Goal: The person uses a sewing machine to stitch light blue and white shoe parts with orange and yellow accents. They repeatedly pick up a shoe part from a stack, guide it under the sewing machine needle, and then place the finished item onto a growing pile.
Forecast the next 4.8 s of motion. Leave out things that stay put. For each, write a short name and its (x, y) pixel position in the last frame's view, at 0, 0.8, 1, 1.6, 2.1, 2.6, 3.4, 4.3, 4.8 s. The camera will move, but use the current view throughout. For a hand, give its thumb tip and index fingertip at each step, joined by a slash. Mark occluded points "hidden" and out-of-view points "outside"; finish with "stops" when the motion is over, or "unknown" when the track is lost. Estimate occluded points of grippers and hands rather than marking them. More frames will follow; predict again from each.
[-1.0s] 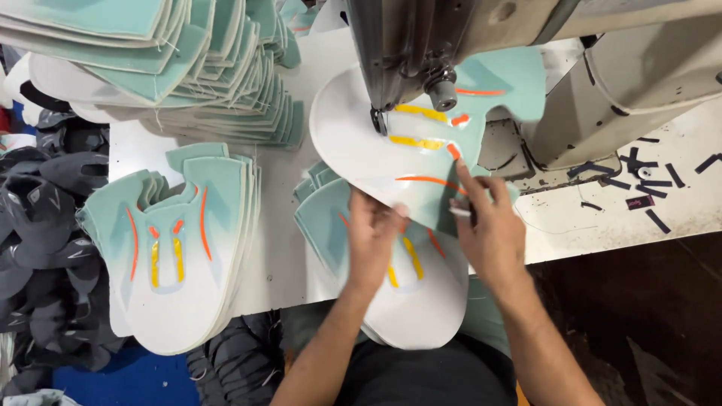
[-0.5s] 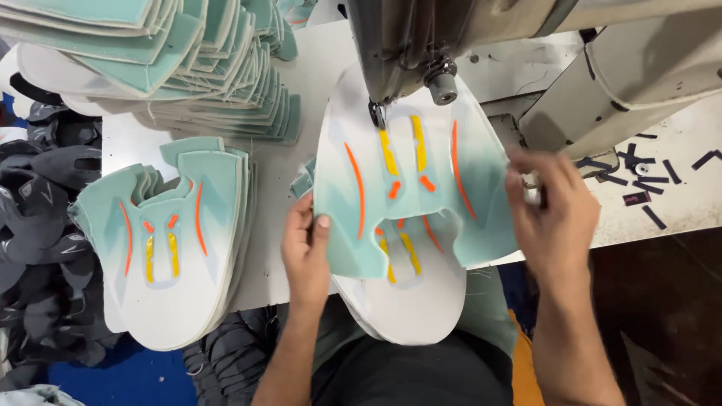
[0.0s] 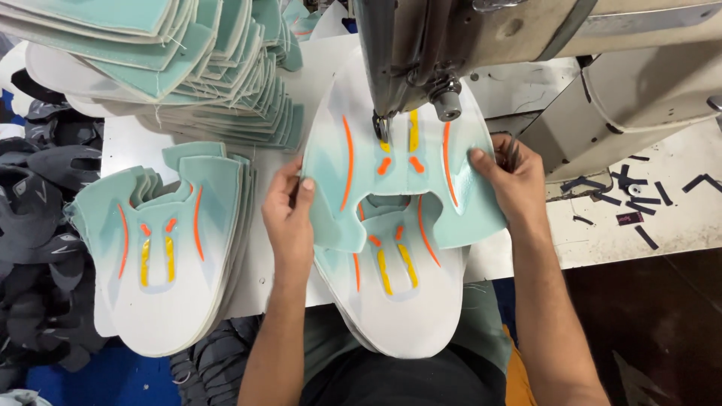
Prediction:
light blue and white shoe upper: (399, 141) (381, 107) (381, 107) (381, 107) (381, 107) (381, 107) (381, 107) (355, 110) (371, 64)
light blue and white shoe upper: (397, 267) (405, 256) (420, 251) (432, 240) (420, 225) (407, 202) (409, 169) stops
small metal thread snips: (503, 155) hidden hidden (509, 239) (522, 223) (506, 192) hidden hidden hidden
left hand: (310, 180)/(304, 159) (377, 287)/(325, 260) (378, 279)/(336, 249) (383, 254)/(367, 220) (367, 233)/(364, 208) (354, 212)/(346, 187) (290, 128)/(281, 107) (366, 107)/(340, 82) (369, 67)/(360, 21)
right hand: (474, 151)/(476, 150) (461, 250)/(465, 224) (470, 245)/(468, 226) (494, 238)/(481, 233) (479, 218)/(477, 205) (467, 192)/(467, 179) (539, 78)/(551, 67) (465, 99)/(471, 90) (446, 81)/(437, 54)

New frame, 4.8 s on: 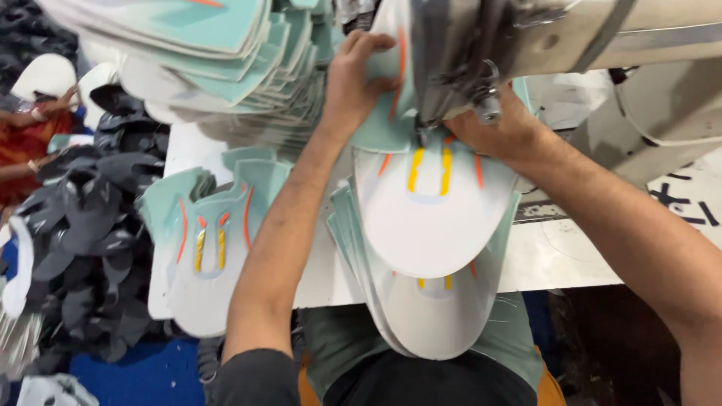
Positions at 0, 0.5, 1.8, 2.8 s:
light blue and white shoe upper: (431, 174) (431, 174) (425, 169) (428, 144)
small metal thread snips: hidden (524, 177) (510, 146) (510, 151)
right hand: (460, 93)/(451, 69) (501, 177)/(519, 148) (473, 147)/(476, 133) (485, 147)/(487, 129)

